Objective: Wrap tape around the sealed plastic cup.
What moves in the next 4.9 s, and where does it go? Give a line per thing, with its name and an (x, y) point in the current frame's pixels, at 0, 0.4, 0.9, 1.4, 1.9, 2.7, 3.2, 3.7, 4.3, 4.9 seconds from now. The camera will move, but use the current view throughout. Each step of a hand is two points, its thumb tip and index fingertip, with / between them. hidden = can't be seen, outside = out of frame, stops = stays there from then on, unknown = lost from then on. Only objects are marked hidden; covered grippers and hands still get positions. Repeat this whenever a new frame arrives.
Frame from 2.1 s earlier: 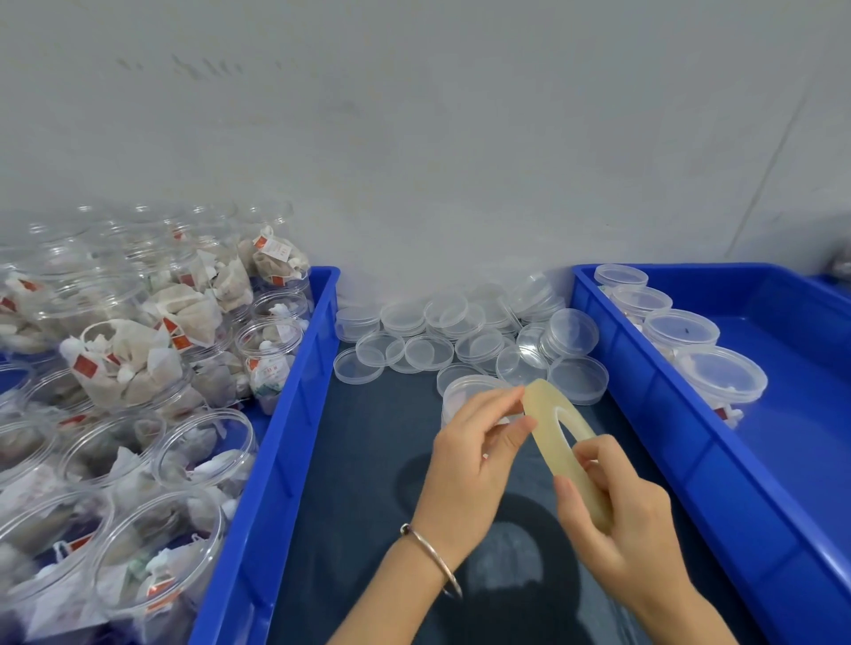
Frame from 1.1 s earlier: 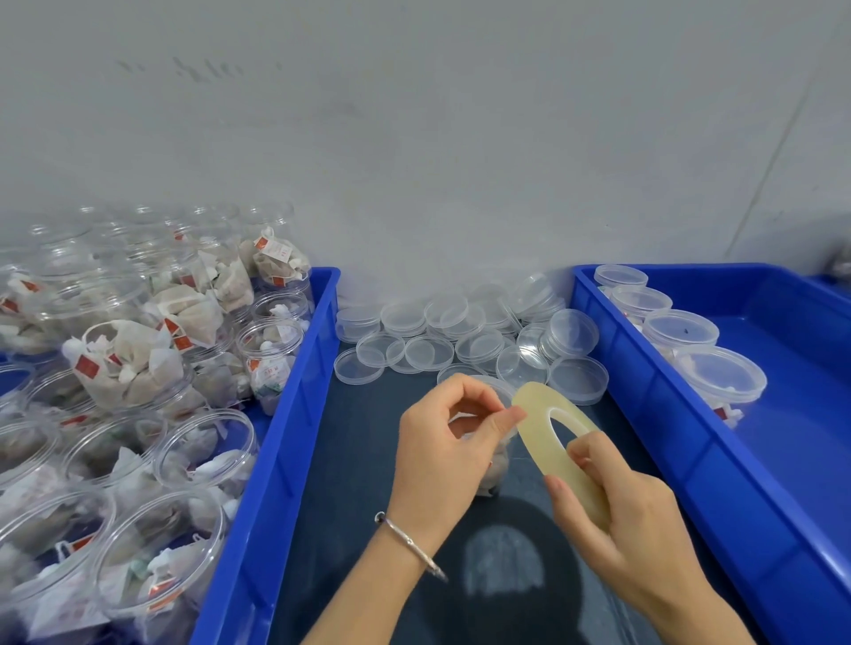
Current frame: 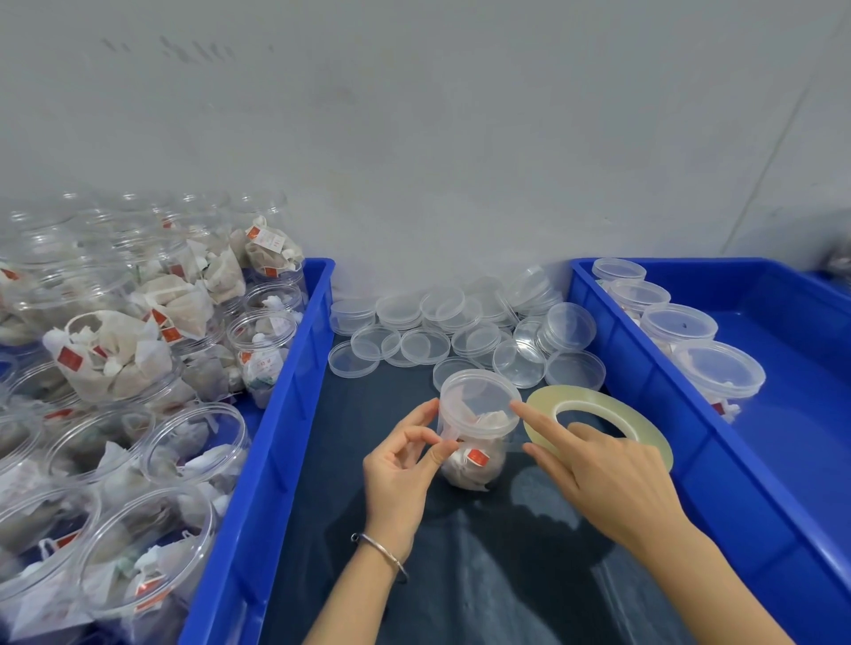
yellowish tape roll: (598, 430) (594, 432) (590, 432) (589, 429) (586, 429) (609, 398) (562, 367) (534, 369) (550, 374) (588, 389)
lidded clear cup of tea bags: (476, 434) (475, 434) (474, 432) (476, 430) (477, 427) (470, 434) (465, 434) (464, 437) (465, 427) (449, 432)
left hand: (455, 445)/(442, 454) (449, 442)/(442, 451) (447, 435)/(439, 442) (451, 426)/(437, 418) (511, 466)/(478, 401) (494, 456)/(461, 406) (484, 462)/(454, 412) (483, 466)/(444, 386) (519, 441)/(464, 380) (477, 438)/(450, 380)
right hand: (530, 443)/(519, 405) (520, 441)/(514, 407) (523, 440)/(507, 393) (517, 450)/(510, 413) (512, 430)/(508, 387) (577, 414)/(594, 418) (524, 381)/(546, 378) (505, 385)/(521, 383) (508, 395)/(534, 392) (584, 426)/(600, 421)

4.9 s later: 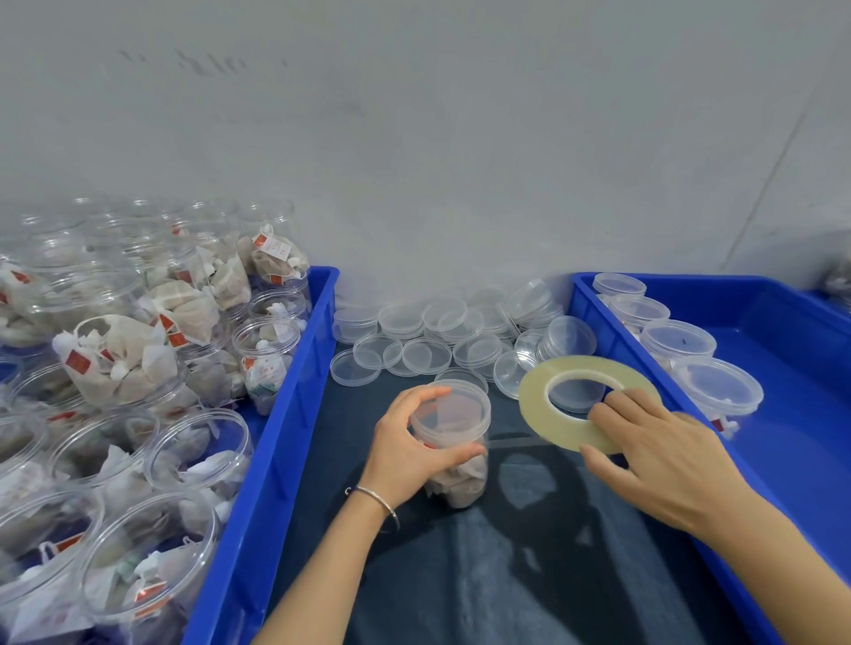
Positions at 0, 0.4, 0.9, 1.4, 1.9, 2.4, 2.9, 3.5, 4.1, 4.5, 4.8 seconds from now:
yellowish tape roll: (589, 403) (584, 383) (530, 382) (529, 383) (549, 384) (524, 383) (535, 379) (532, 379) (543, 385) (551, 404) (555, 406)
lidded clear cup of tea bags: (453, 443) (461, 454) (460, 457) (458, 441) (455, 450) (451, 447) (459, 437) (460, 434) (454, 428) (452, 422) (455, 419)
left hand: (479, 449)/(452, 391) (480, 474)/(460, 401) (464, 483)/(446, 407) (493, 469)/(453, 394) (478, 470)/(442, 394) (458, 467)/(436, 378) (503, 420)/(457, 370) (498, 408)/(478, 381) (491, 399)/(469, 380) (490, 398)/(472, 370) (490, 395)/(474, 367)
right hand: (585, 439)/(600, 435) (556, 410)/(584, 410) (499, 399)/(530, 405) (511, 407)/(528, 416) (526, 416)/(555, 411) (503, 408)/(528, 414) (506, 405)/(533, 407) (500, 403)/(526, 401) (498, 397)/(528, 404) (501, 397)/(528, 412) (505, 396)/(533, 409)

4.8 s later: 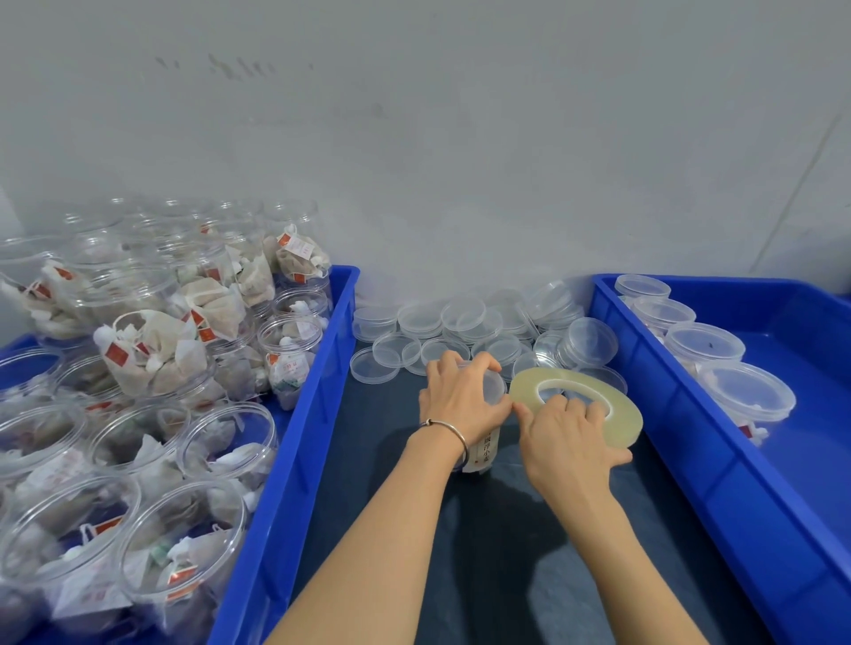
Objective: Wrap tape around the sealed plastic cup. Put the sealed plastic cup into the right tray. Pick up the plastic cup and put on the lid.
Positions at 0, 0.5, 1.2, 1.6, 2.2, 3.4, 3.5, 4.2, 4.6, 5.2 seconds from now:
yellowish tape roll: (576, 407) (580, 415) (548, 432) (540, 440) stops
lidded clear cup of tea bags: (475, 418) (477, 411) (459, 401) (470, 389) outside hidden hidden hidden hidden (794, 468)
clear cup of tea bags: (231, 461) (231, 461) (231, 461) (231, 461) (231, 461) (231, 461) (231, 461) (235, 452) (248, 367) (484, 464)
left hand: (510, 394)/(494, 366) (508, 388)/(498, 359) (488, 383)/(474, 348) (504, 386)/(487, 335) unknown
right hand: (525, 396)/(553, 410) (523, 396)/(554, 409) (506, 433)/(531, 442) (470, 431)/(504, 364) (810, 451)/outside (428, 359)/(428, 330) (356, 371)/(362, 336) (271, 390)/(283, 422) (283, 346)/(258, 329) (511, 393)/(479, 393)

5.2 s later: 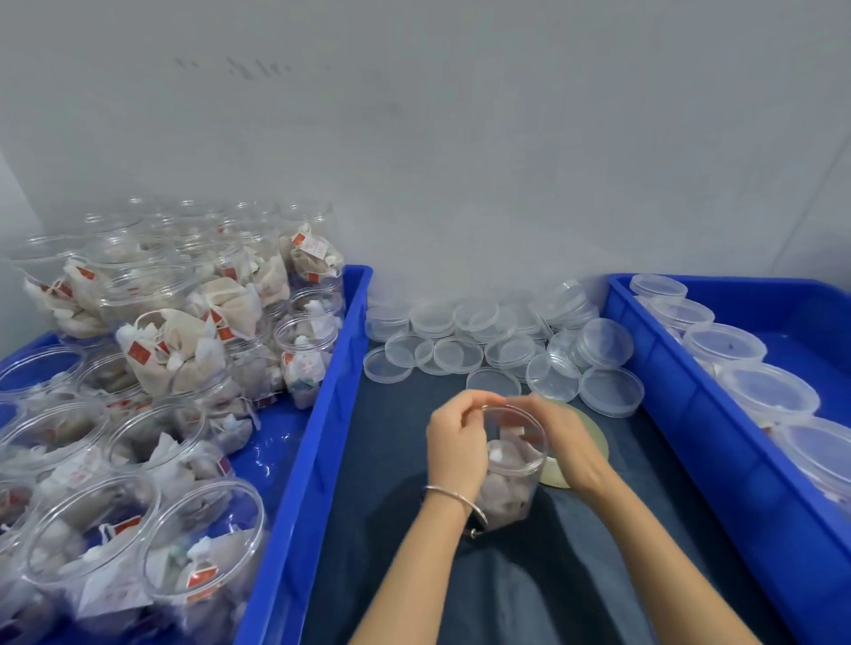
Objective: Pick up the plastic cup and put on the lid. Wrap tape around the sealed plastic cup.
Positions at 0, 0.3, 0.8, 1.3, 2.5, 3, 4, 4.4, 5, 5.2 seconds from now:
yellowish tape roll: (569, 446) (569, 446) (569, 446) (569, 446) (569, 446) (569, 446) (569, 446) (571, 456) (604, 466) (599, 465)
clear cup of tea bags: (505, 465) (533, 468) (528, 458) (532, 461) (521, 469) (528, 470) (533, 462) (493, 437) (507, 427) (507, 427)
round clear plastic lid: (610, 390) (610, 390) (617, 417) (549, 406) (518, 428) (529, 432) (533, 438) (489, 413) (498, 399) (498, 399)
left hand: (472, 413)/(502, 406) (570, 519)/(500, 424) (557, 513)/(509, 438) (569, 515)/(489, 415) (512, 398)/(537, 404) (527, 415)/(535, 411) (571, 487)/(514, 398) (537, 453)/(474, 388) (558, 394)/(543, 361) (553, 408)/(554, 382)
right hand: (530, 394)/(498, 394) (605, 427)/(611, 383) (623, 421)/(631, 410) (559, 401)/(547, 373) (488, 450)/(475, 404) (487, 456)/(486, 397) (529, 394)/(510, 368) (549, 489)/(562, 472) (598, 508)/(608, 504) (581, 510)/(592, 497)

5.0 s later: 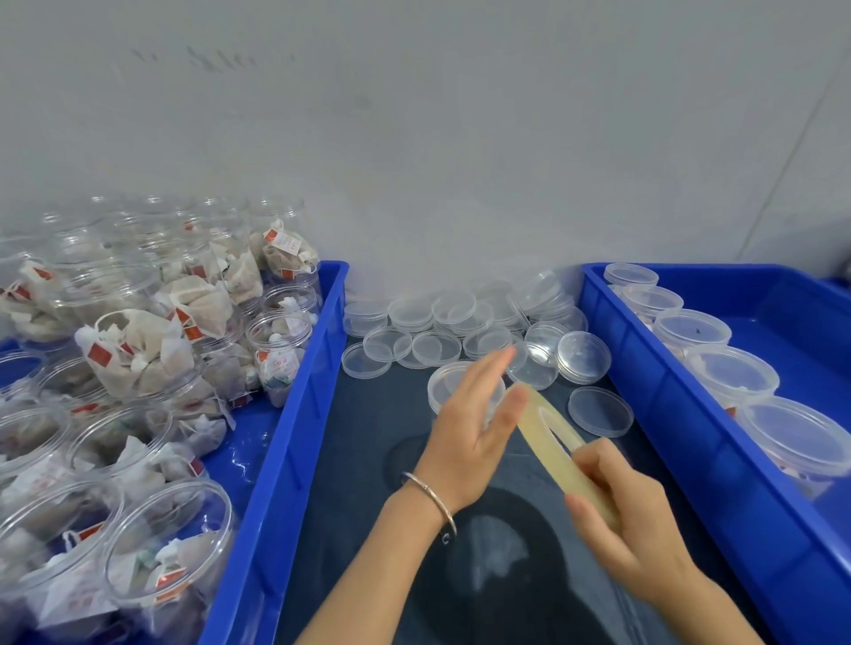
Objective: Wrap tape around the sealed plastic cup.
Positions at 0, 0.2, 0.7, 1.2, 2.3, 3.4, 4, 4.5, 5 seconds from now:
yellowish tape roll: (564, 450) (560, 449) (564, 443) (562, 447) (577, 409) (569, 411) (566, 411) (568, 393) (620, 388)
left hand: (522, 382)/(512, 350) (519, 396)/(522, 370) (508, 404)/(510, 408) (522, 406)/(510, 410) (444, 429)/(444, 426) (441, 417)/(438, 389) (448, 411)/(444, 400) (495, 424)/(440, 391) (486, 433)/(438, 398)
right hand: (562, 491)/(573, 487) (547, 494)/(559, 481) (539, 481)/(566, 476) (547, 482)/(569, 478) (516, 402)/(511, 378) (513, 420)/(512, 397) (509, 435)/(508, 402) (527, 414)/(552, 401) (586, 407)/(628, 423)

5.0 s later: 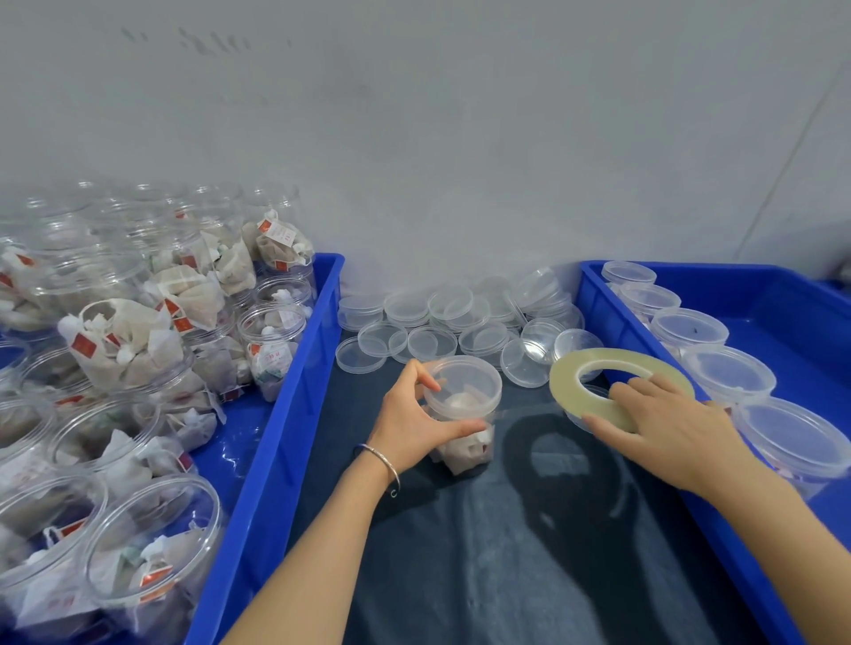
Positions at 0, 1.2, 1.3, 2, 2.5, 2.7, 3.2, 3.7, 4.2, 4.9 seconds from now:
yellowish tape roll: (620, 387) (529, 355) (536, 359) (545, 377) (585, 372) (567, 365) (525, 367) (535, 374) (545, 368) (538, 379)
clear cup of tea bags: (463, 415) (461, 425) (461, 422) (448, 429) (449, 432) (453, 439) (459, 444) (451, 431) stops
round clear plastic lid: (461, 386) (463, 397) (461, 392) (447, 397) (448, 401) (453, 409) (459, 415) (453, 398) (454, 395) (460, 398)
left hand: (481, 430)/(433, 394) (455, 435)/(441, 364) (451, 430)/(433, 363) (481, 429)/(441, 373) (478, 441)/(442, 373) (478, 452)/(450, 376) (459, 465)/(438, 396) (436, 432)/(441, 380) (493, 420)/(445, 364) (471, 438)/(474, 364)
right hand: (583, 405)/(625, 422) (491, 372)/(517, 375) (497, 374)/(522, 378) (517, 413)/(556, 405) (558, 399)/(585, 393) (538, 385)/(564, 375) (499, 385)/(521, 378) (514, 395)/(530, 395) (511, 399)/(530, 382) (511, 394)/(538, 402)

